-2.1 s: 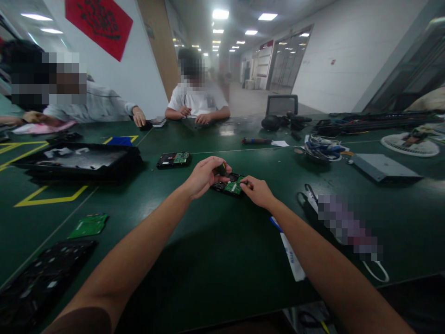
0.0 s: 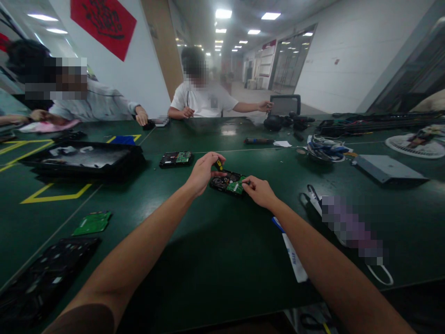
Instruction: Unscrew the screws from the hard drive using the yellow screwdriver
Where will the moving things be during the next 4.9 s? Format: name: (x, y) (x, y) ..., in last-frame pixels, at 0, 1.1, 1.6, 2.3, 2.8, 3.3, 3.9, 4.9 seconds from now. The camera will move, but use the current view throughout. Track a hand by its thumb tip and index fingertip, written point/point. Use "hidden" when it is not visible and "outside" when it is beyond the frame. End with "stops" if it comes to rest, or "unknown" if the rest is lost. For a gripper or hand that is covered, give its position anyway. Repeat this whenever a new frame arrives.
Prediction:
left hand: (219, 156)/(223, 160) (224, 157)/(229, 156) (224, 158)/(226, 153) (225, 162)/(231, 153) (225, 163)/(233, 154) (228, 162)/(232, 157) (229, 162)/(231, 159) (232, 168)/(232, 159)
right hand: (244, 185)/(243, 182) (244, 185)/(243, 183) (244, 185)/(243, 183) (253, 176)/(260, 180) (265, 177)/(264, 178) (256, 180)/(257, 177) (260, 180)/(259, 182) (252, 177)/(251, 178)

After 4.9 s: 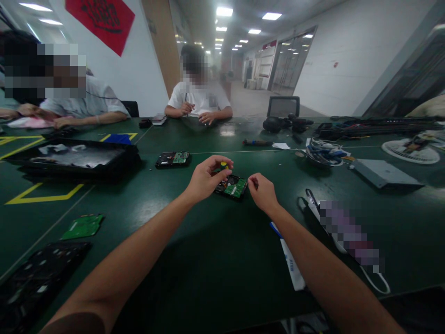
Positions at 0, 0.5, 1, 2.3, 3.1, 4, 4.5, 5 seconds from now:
yellow and black screwdriver: (224, 167) (225, 165) (224, 166) (224, 167) (221, 171) (219, 166) (209, 159) (212, 157)
left hand: (231, 172)/(231, 162) (229, 172)/(229, 158) (226, 171)/(231, 158) (226, 171)/(232, 159) (225, 176)/(232, 165) (220, 171)/(227, 162) (212, 163)/(215, 153) (215, 164)/(220, 152)
right hand: (250, 180)/(249, 181) (247, 183)/(245, 184) (244, 185)/(242, 185) (236, 193)/(235, 193) (244, 182)/(242, 175) (246, 183)/(245, 182) (233, 193)/(235, 184) (233, 198)/(230, 193)

